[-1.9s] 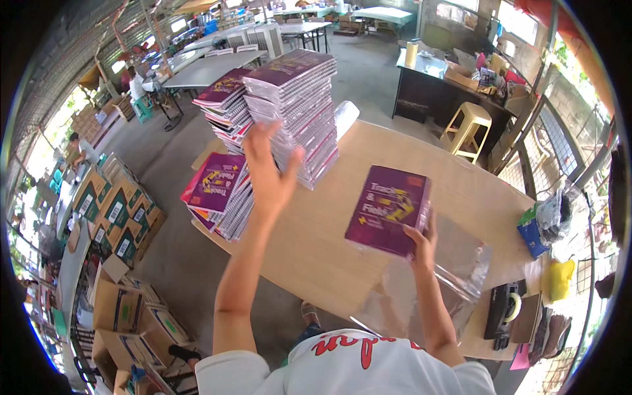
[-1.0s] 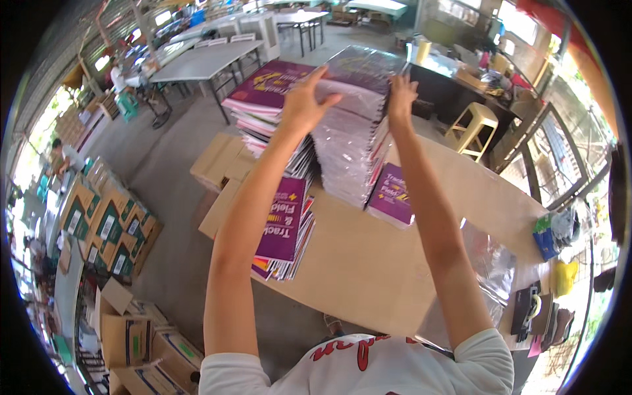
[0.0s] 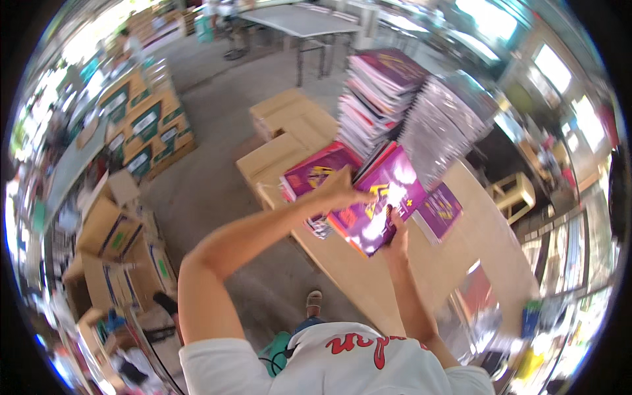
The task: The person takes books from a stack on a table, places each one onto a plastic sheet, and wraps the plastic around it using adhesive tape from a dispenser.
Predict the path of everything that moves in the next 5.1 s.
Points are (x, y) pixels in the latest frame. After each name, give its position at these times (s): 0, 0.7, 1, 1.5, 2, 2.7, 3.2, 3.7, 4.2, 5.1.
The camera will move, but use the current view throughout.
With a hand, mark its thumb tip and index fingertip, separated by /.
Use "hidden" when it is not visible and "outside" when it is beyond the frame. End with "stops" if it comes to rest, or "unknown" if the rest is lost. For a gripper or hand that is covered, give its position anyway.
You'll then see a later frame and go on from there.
bunch of spiral notebooks with dark back cover: (378, 198) (489, 333) (485, 330) (482, 337) (487, 332) (467, 324) (467, 324) (473, 326) stops
clear plastic sheet: (467, 311) (467, 311) (467, 311) (467, 311) (467, 311) (467, 311) (467, 311) (467, 330) stops
left hand: (370, 200)/(353, 179) (485, 341)/(489, 312) (481, 342)/(486, 306) (477, 343)/(478, 311) (476, 340)/(473, 317) (451, 324)/(444, 327) (450, 322)/(446, 326) (430, 360)/(434, 357) (411, 359)/(425, 354) (472, 313)/(480, 301)
right hand: (392, 210)/(385, 199) (485, 353)/(489, 336) (475, 346)/(489, 331) (474, 353)/(485, 335) (485, 345)/(486, 335) (471, 304)/(473, 307) (472, 304)/(475, 307) (440, 368)/(444, 361) (442, 380)/(450, 364) (484, 347)/(483, 347)

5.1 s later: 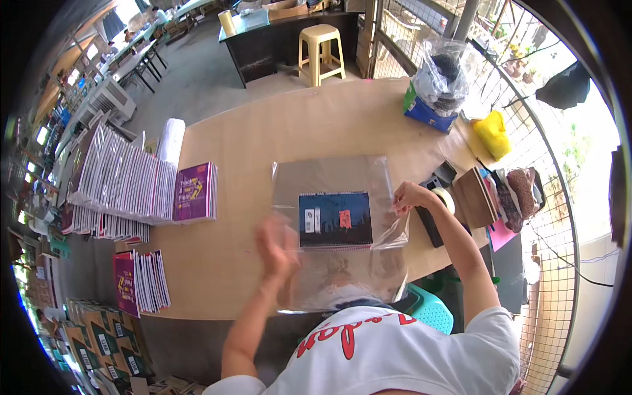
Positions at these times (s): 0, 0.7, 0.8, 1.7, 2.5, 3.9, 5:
left hand: (290, 233)/(275, 221) (350, 268)/(345, 242) (350, 270)/(345, 244) (328, 225)/(317, 221) (315, 210)/(321, 212) (354, 265)/(338, 234) (332, 261)/(335, 242)
right hand: (395, 208)/(394, 208) (317, 192)/(335, 197) (318, 194)/(335, 197) (343, 202)/(336, 197) (399, 200)/(398, 196) (338, 238)/(332, 233) (447, 223)/(447, 218)

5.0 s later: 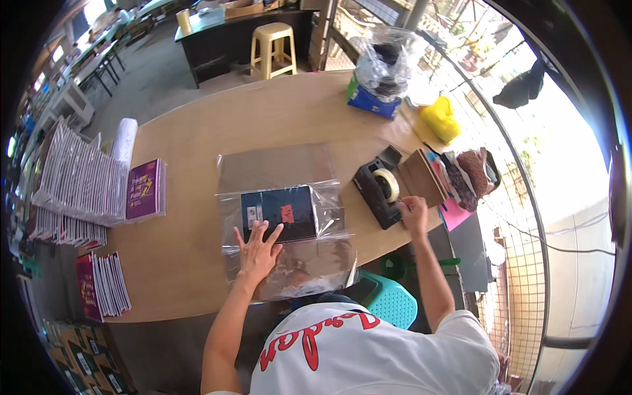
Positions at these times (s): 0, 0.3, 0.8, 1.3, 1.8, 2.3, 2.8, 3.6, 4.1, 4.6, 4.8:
bunch of spiral notebooks with dark back cover: (278, 214) (278, 214) (278, 214) (278, 214) (285, 217) (287, 214) (291, 212) (281, 215) (284, 213) (289, 207) (290, 205)
left hand: (281, 246)/(282, 226) (279, 246)/(282, 225) (282, 247)/(283, 225) (268, 238)/(263, 218) (284, 241)/(275, 234) (286, 234)/(245, 226) (291, 246)/(280, 221) (280, 265)/(292, 223) (288, 263)/(292, 220) (282, 261)/(289, 219) (281, 261)/(289, 218)
right hand: (397, 207)/(397, 202) (404, 208)/(406, 212) (334, 222)/(332, 215) (298, 230)/(307, 188) (268, 208)/(271, 177) (305, 225)/(321, 180) (343, 201)/(337, 185) (293, 211)/(278, 202) (283, 207)/(271, 151) (390, 181)/(398, 180) (395, 203)/(402, 210)

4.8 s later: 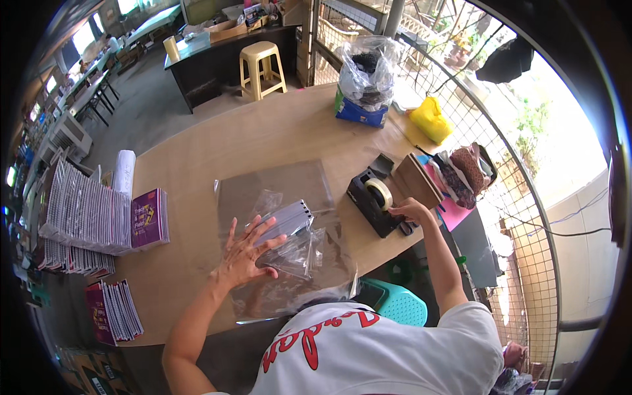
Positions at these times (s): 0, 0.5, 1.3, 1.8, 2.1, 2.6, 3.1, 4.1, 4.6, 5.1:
clear plastic sheet: (284, 232) (285, 234) (283, 225) (275, 230) (279, 225) (283, 227) (286, 234) (286, 230) (286, 228) (296, 226)
left hand: (280, 280)/(283, 238) (279, 279)/(282, 239) (287, 247)/(288, 236) (289, 255)/(254, 230) (275, 235)/(266, 237) (273, 232)/(269, 224) (272, 238)/(267, 221) (278, 245)/(274, 214) (280, 243)/(277, 213) (301, 234)/(284, 202)
right hand: (388, 210)/(397, 216) (395, 234)/(390, 240) (301, 221)/(290, 165) (312, 228)/(311, 206) (297, 218)/(303, 211) (300, 219)/(283, 197) (299, 251)/(293, 247) (400, 230)/(401, 234) (294, 237)/(298, 245) (291, 283)/(288, 285)

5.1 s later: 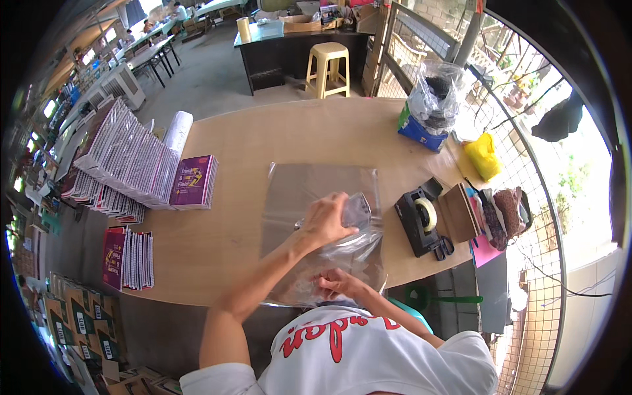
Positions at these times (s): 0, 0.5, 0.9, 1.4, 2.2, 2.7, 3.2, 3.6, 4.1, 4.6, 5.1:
bunch of spiral notebooks with dark back cover: (344, 217) (334, 234) (329, 234) (336, 239) (335, 234) (328, 233) (331, 233) (334, 233) (332, 228) stops
clear plastic sheet: (345, 223) (333, 234) (327, 235) (337, 239) (333, 233) (326, 236) (330, 238) (332, 239) (331, 234) stops
left hand: (350, 232)/(341, 198) (326, 254)/(301, 216) (299, 240)/(304, 214) (320, 263)/(320, 244) (303, 271)/(335, 243) (301, 279)/(336, 249) (322, 304)/(327, 278) (312, 271)/(329, 241) (307, 268)/(324, 236) (300, 267)/(322, 237) (303, 268)/(329, 238)
right hand: (324, 277)/(318, 278) (351, 251)/(350, 227) (371, 238)/(343, 235) (394, 242)/(391, 237) (370, 232)/(365, 226) (331, 236)/(332, 230) (325, 231)/(343, 164) (327, 205)/(349, 167) (439, 231)/(442, 231) (434, 253)/(432, 258) (325, 220)/(343, 169)

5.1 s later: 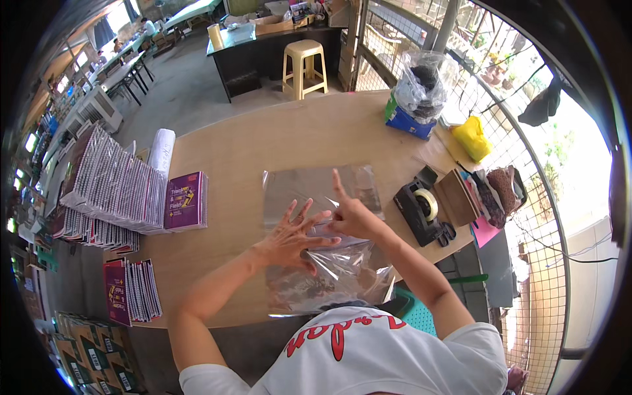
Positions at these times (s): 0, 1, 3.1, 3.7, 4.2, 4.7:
bunch of spiral notebooks with dark back cover: (336, 235) (346, 243) (343, 237) (348, 238) (354, 232) (351, 227)
clear plastic sheet: (337, 242) (346, 242) (343, 237) (346, 238) (356, 233) (353, 227)
left hand: (315, 277)/(338, 243) (336, 239)/(336, 204) (327, 238)/(328, 236) (324, 233)/(313, 212) (339, 252)/(338, 222) (336, 247)/(331, 216)
right hand: (331, 225)/(342, 172) (373, 254)/(376, 230) (356, 243)/(348, 230) (353, 259)/(346, 251) (398, 238)/(398, 224) (439, 235)/(440, 239)

